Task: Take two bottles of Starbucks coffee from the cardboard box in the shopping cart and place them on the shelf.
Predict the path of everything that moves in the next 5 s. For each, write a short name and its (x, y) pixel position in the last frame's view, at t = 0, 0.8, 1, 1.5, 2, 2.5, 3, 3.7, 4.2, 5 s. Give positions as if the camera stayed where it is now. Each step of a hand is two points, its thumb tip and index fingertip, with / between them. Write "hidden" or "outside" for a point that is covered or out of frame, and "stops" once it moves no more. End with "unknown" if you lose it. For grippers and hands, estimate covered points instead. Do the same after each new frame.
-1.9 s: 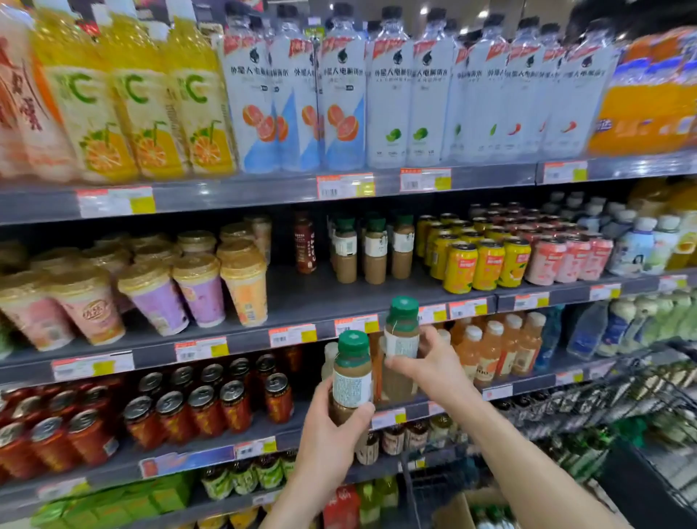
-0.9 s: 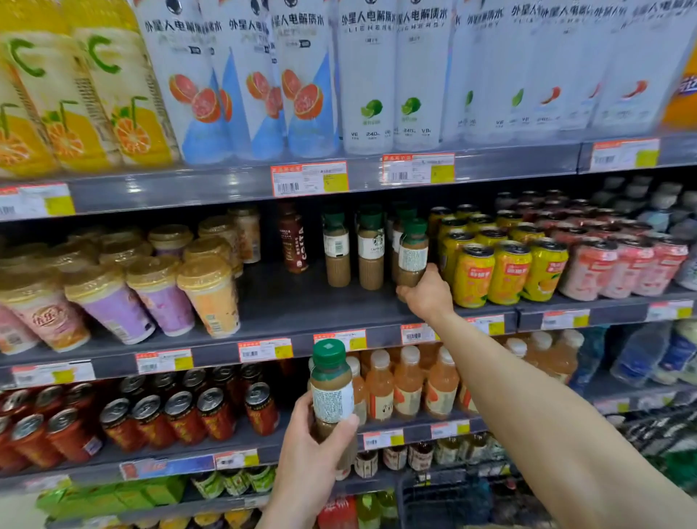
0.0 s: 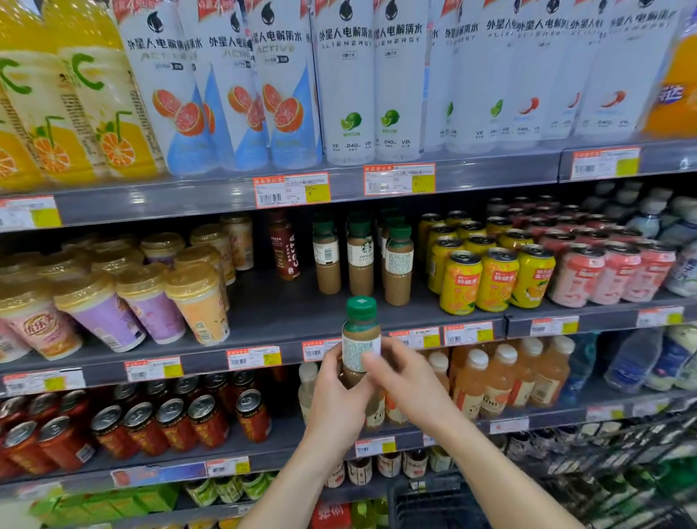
Starbucks coffee bottle, white label: (360, 344) (367, 271) stops
left hand: (382, 370)/(360, 344) (347, 383)/(332, 361) (341, 371)/(327, 348) (319, 359)/(301, 321) (317, 367)/(301, 322) (342, 521)/(338, 468) outside outside outside outside
right hand: (362, 355)/(361, 340) (351, 278)/(368, 270) (354, 291)/(372, 280) (356, 296)/(372, 289) (358, 302)/(376, 291) (416, 507)/(428, 455) outside outside outside outside

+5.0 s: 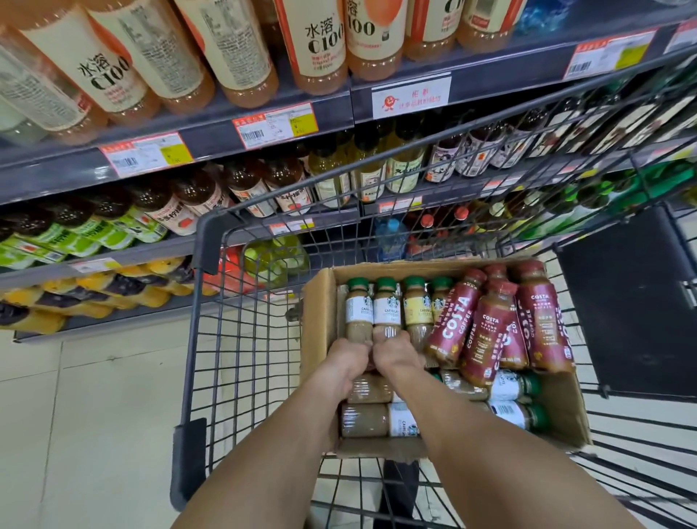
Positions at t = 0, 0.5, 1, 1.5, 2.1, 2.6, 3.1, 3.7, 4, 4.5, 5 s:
Starbucks coffee bottle, white label: (387, 312) (395, 321) (337, 320) hidden hidden hidden hidden hidden hidden hidden hidden
Starbucks coffee bottle, white label: (358, 312) (357, 325) (250, 304) hidden hidden hidden hidden hidden hidden hidden hidden
left hand: (373, 345)/(375, 350) (377, 376)/(355, 355) (250, 450)/(214, 362) unknown
right hand: (381, 327)/(398, 338) (376, 344)/(404, 342) (257, 435)/(315, 355) unknown

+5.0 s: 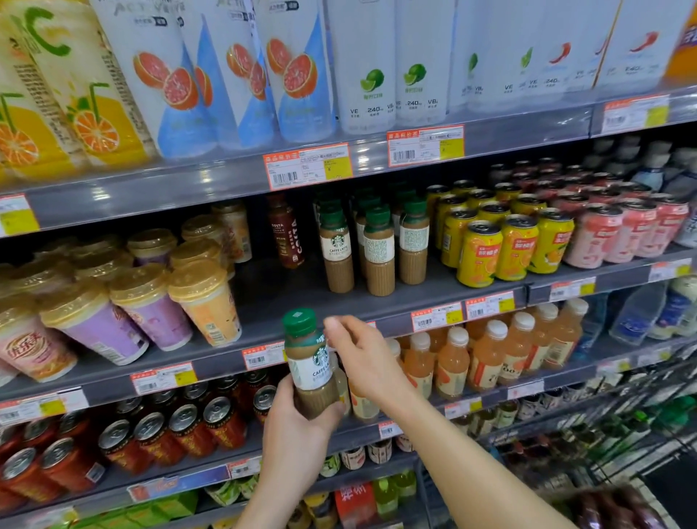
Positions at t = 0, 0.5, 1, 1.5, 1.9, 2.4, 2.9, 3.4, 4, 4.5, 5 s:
Starbucks coffee bottle, white label: (310, 365) (376, 329) (432, 245) (425, 251) stops
left hand: (345, 406)/(320, 375) (392, 374)/(382, 337) (371, 334)/(353, 305) (366, 344)/(346, 305) (365, 347)/(345, 306) (367, 347)/(347, 306) (367, 343)/(346, 306) (416, 433)/(404, 383) outside/(502, 519) outside outside
right hand: (326, 320)/(319, 324) (364, 363)/(373, 327) (414, 258)/(435, 240) (410, 278)/(432, 252) (409, 276)/(431, 251) (403, 276)/(429, 254) (407, 278)/(436, 249) (429, 391)/(444, 364) outside outside outside

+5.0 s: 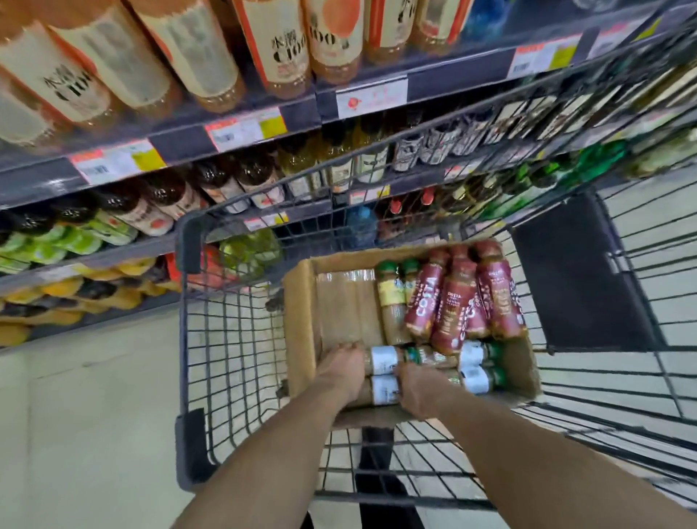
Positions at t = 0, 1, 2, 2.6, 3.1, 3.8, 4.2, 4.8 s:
Starbucks coffee bottle, white label: (379, 360) (378, 345) outside hidden hidden outside outside outside
right hand: (403, 389)/(401, 380) (411, 408)/(392, 368) unknown

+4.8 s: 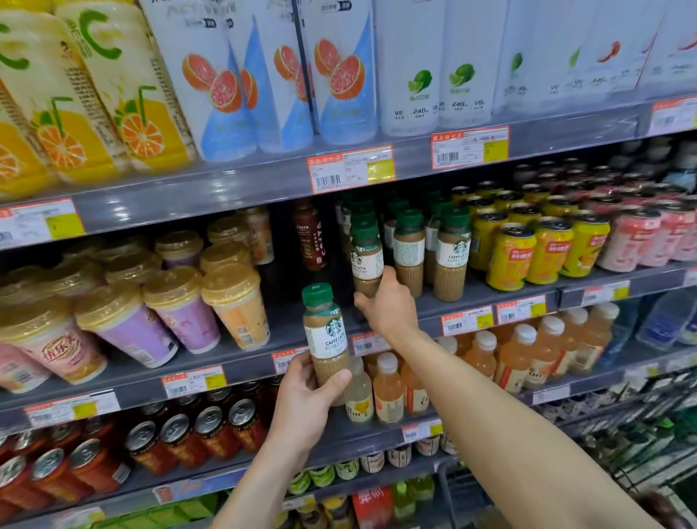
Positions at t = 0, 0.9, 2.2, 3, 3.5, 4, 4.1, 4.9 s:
Starbucks coffee bottle, white label: (326, 337) (335, 327) (387, 306) (415, 262) (416, 265) (415, 270) stops
left hand: (347, 373)/(325, 349) (357, 361)/(331, 335) (405, 344)/(382, 316) (384, 296)/(353, 273) (383, 292)/(364, 282) (384, 293)/(365, 281) (383, 292)/(365, 280) (379, 294)/(357, 274)
right hand: (358, 294)/(378, 280) (360, 292)/(382, 280) (398, 324)/(407, 298) (402, 279)/(424, 262) (404, 289)/(431, 269) (448, 272)/(471, 256) (450, 275)/(480, 251) (437, 279)/(462, 266)

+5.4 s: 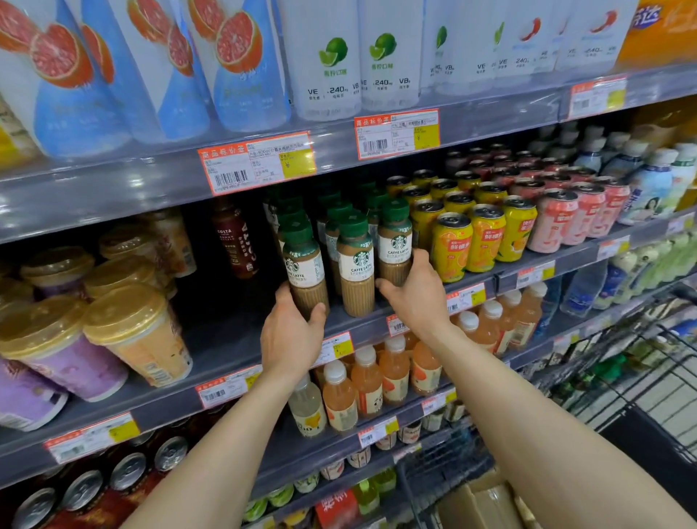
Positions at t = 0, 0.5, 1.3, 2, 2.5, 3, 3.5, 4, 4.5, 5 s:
Starbucks coffee bottle, yellow label: hidden (534, 517) (534, 517) (534, 517) (525, 520) (514, 526) (521, 524) outside outside (527, 504)
left hand: (320, 302)/(293, 283) (356, 396)/(336, 354) outside/(528, 501) outside outside outside outside outside outside outside/(522, 521)
right hand: (379, 281)/(403, 259) (474, 364)/(479, 341) outside outside outside outside outside outside outside (639, 500)/(634, 474)

